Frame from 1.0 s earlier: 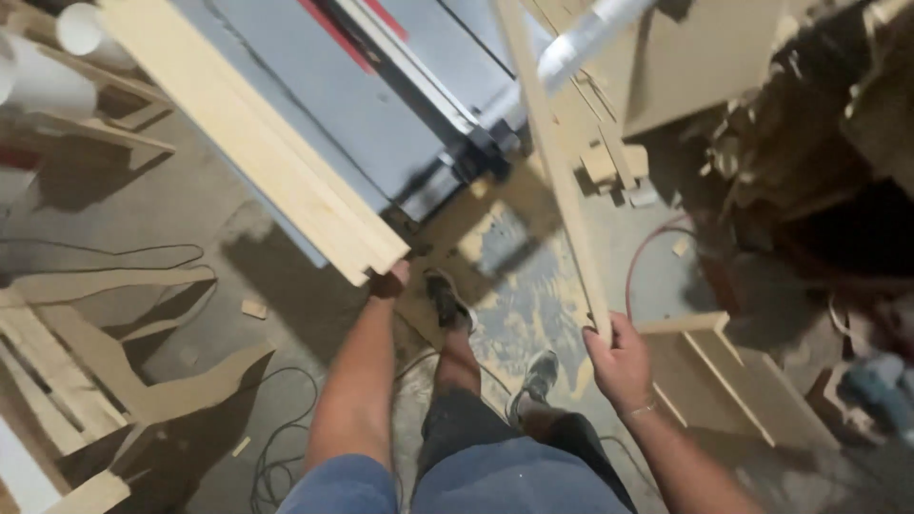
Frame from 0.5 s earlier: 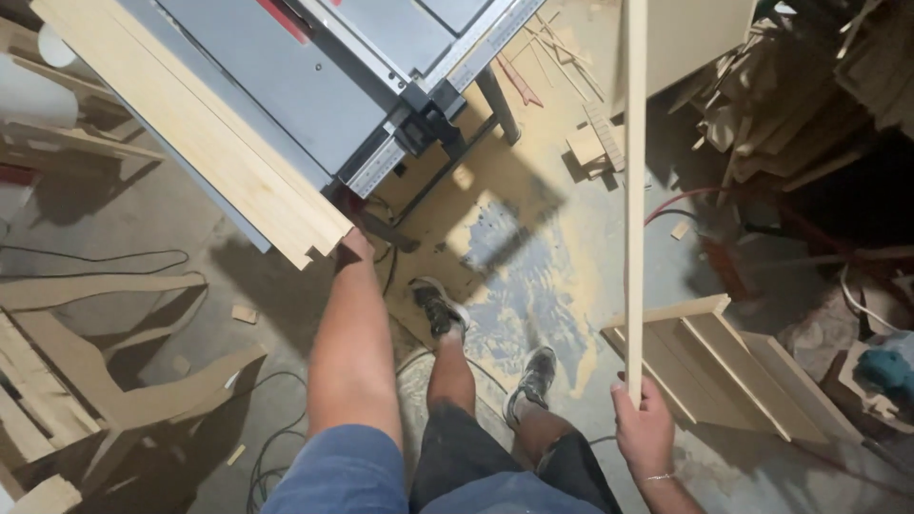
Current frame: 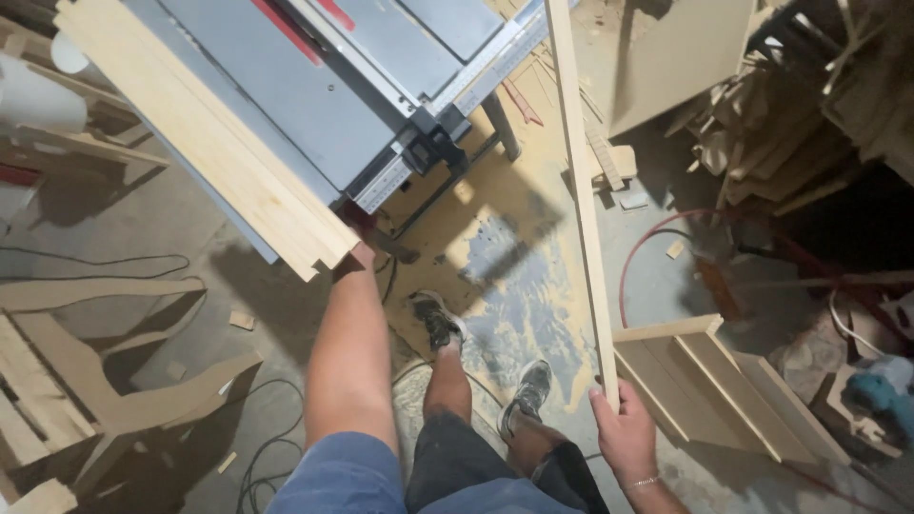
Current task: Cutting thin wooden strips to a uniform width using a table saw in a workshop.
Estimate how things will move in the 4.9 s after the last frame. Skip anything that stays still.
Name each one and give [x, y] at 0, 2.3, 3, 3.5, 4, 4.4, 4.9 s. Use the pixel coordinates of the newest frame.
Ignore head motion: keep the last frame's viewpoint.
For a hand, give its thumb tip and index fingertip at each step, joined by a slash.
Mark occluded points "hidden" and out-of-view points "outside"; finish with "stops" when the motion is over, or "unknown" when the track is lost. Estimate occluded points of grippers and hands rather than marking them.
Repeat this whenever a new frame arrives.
thin wooden strip: [583, 193] [439, 166] [430, 154] [404, 140] [418, 139] [402, 126] [388, 109]
left hand: [408, 264]/[387, 253] [400, 131]/[354, 82] [383, 116]/[339, 67] [365, 107]/[331, 68] [354, 92]/[330, 58] [354, 83]/[331, 49] [354, 79]/[314, 36]
right hand: [595, 393]/[600, 379] [609, 330]/[603, 299] [581, 316]/[570, 290] unknown

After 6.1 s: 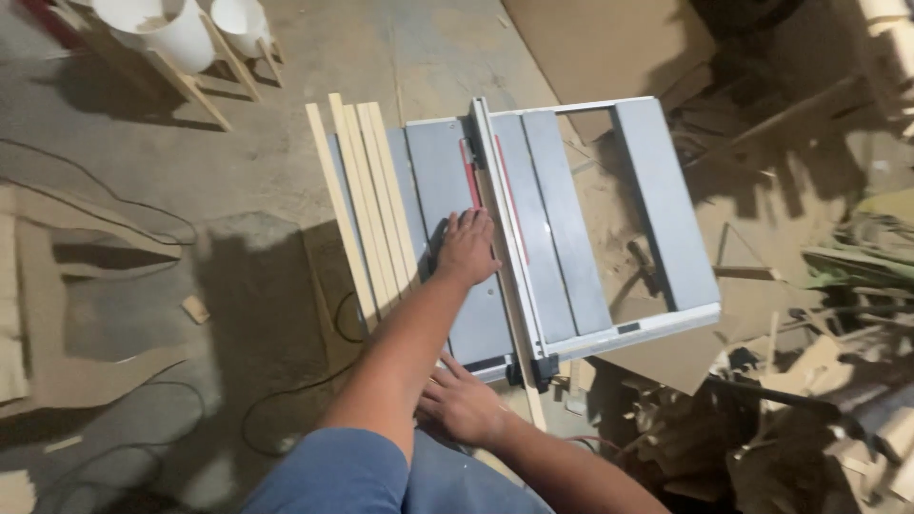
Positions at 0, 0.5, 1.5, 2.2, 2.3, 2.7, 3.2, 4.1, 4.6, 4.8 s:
thin wooden strip: [506, 290] [505, 271] [506, 282] [506, 281] [506, 282] [504, 273] [501, 260] [498, 243] [496, 233] [492, 229]
thin wooden strip: [403, 236] [406, 235] [435, 238] stops
bunch of thin wooden strips: [373, 240] [385, 230] [409, 237] stops
left hand: [501, 263]/[491, 217] [504, 263]/[491, 221] [505, 262]/[492, 215] [503, 260]/[492, 216] [502, 260]/[492, 215] [501, 254]/[490, 208] [498, 242]/[487, 197] [494, 217]/[482, 173] [490, 204]/[480, 164] [488, 197]/[479, 159]
right hand: [426, 413]/[420, 402] [382, 379]/[378, 364] [538, 488]/[534, 431] [547, 482]/[535, 436] [546, 481]/[534, 437] [548, 470]/[533, 428] [550, 454]/[527, 414] [541, 424]/[519, 389] [536, 404]/[513, 371] [536, 395]/[511, 364]

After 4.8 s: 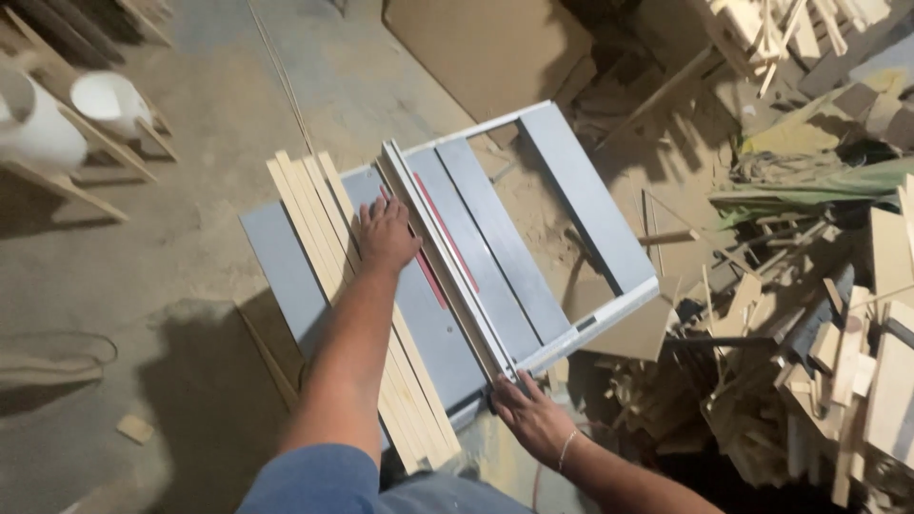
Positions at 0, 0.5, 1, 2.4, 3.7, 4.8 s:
thin wooden strip: [434, 270] [426, 257] [418, 244] [411, 222] [411, 212] [402, 202]
left hand: [422, 238]/[403, 203] [424, 248]/[406, 213] [431, 262]/[413, 227] [460, 310]/[439, 271] [447, 339]/[446, 293] [469, 321]/[443, 286]
right hand: [519, 421]/[488, 397] [507, 405]/[476, 383] [495, 388]/[468, 365] [485, 356]/[466, 339] [472, 334]/[453, 311] [376, 158]/[384, 162]

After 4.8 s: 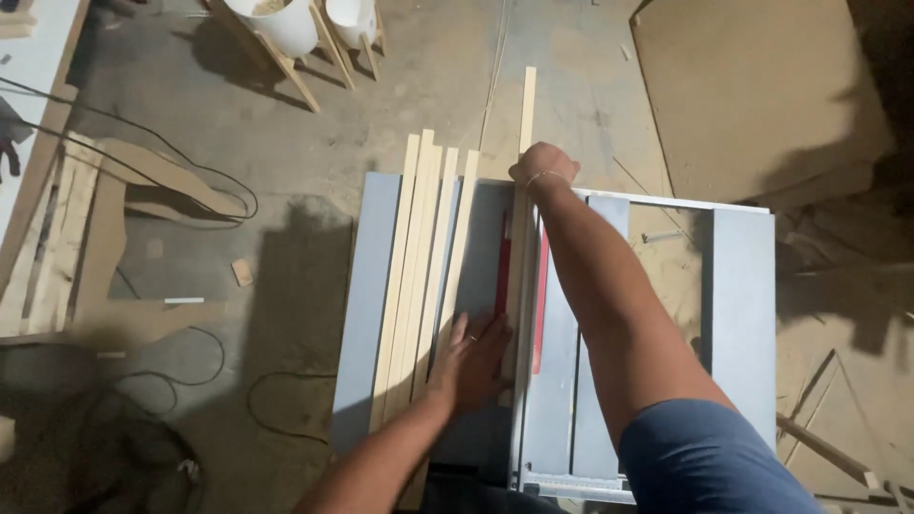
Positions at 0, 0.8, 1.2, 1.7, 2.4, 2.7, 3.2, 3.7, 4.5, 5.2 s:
thin wooden strip: [521, 221] [524, 185] [526, 173] [527, 170] [524, 164] [524, 153] [530, 119] [547, 161] [587, 254] [534, 331]
left hand: [512, 381]/[510, 328] [475, 325]/[495, 298] [500, 313]/[510, 296] [499, 295]/[507, 290] [497, 276]/[509, 267] [498, 263]/[511, 252] [504, 228]/[510, 229] [524, 202]/[514, 164] [540, 424]/[540, 410] outside
right hand: [523, 163]/[530, 169] [533, 139]/[536, 141] [520, 160]/[536, 166] [530, 154]/[536, 158] [529, 133]/[535, 139] [530, 123]/[537, 129] [534, 87]/[538, 96] unknown

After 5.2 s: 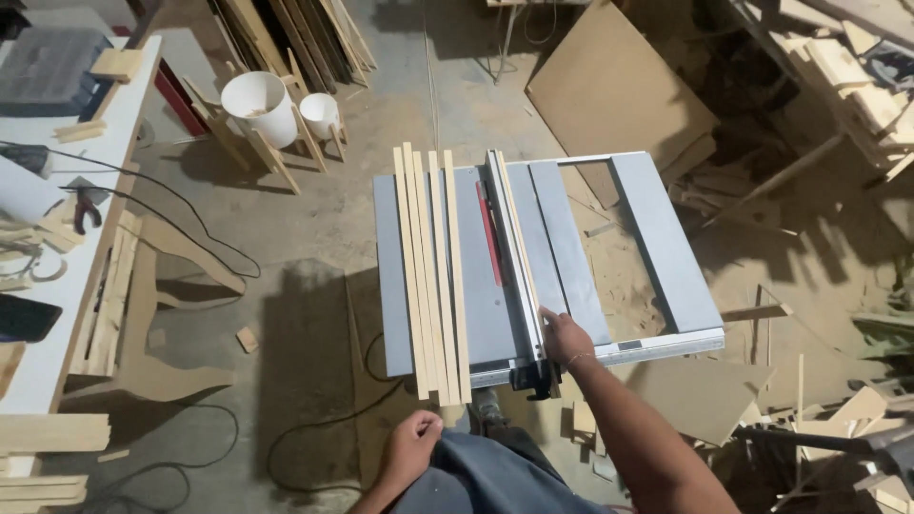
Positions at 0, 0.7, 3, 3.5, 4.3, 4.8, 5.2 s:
thin wooden strip: [456, 271] [456, 267] [524, 387] [525, 385] [528, 380] [526, 371] [525, 352]
left hand: [439, 421]/[443, 426] [442, 383]/[441, 365] [535, 362]/[521, 315] [524, 343]/[516, 300] [519, 324]/[511, 282] [517, 314]/[510, 275] [515, 305]/[508, 266]
right hand: [546, 323]/[541, 308] [455, 307]/[461, 296] outside outside outside outside/[560, 509] outside/[552, 487]

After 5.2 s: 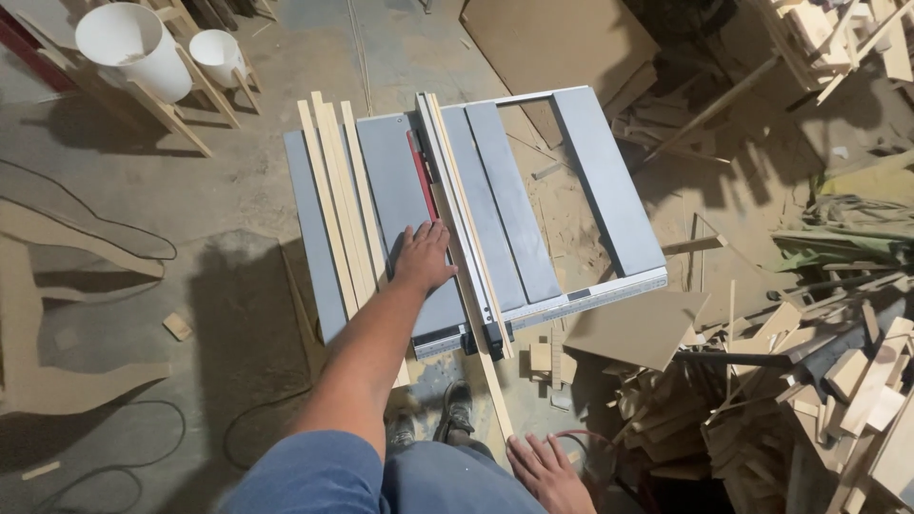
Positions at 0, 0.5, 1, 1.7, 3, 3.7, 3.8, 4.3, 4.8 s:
thin wooden strip: [473, 311] [467, 294] [463, 285] [456, 272] [447, 244] [440, 224] [439, 221] [436, 207] [432, 191]
left hand: [456, 268]/[446, 227] [453, 256]/[443, 216] [448, 244]/[438, 206] [444, 233]/[435, 195] [442, 234]/[439, 208] [445, 239]/[440, 212] stops
right hand: outside/[502, 450] [519, 463]/[498, 434] [510, 457]/[494, 419] [502, 436]/[488, 402] [489, 407]/[472, 367] [487, 380]/[466, 350] [480, 374]/[468, 347] [477, 355]/[462, 329] [470, 337]/[459, 313]

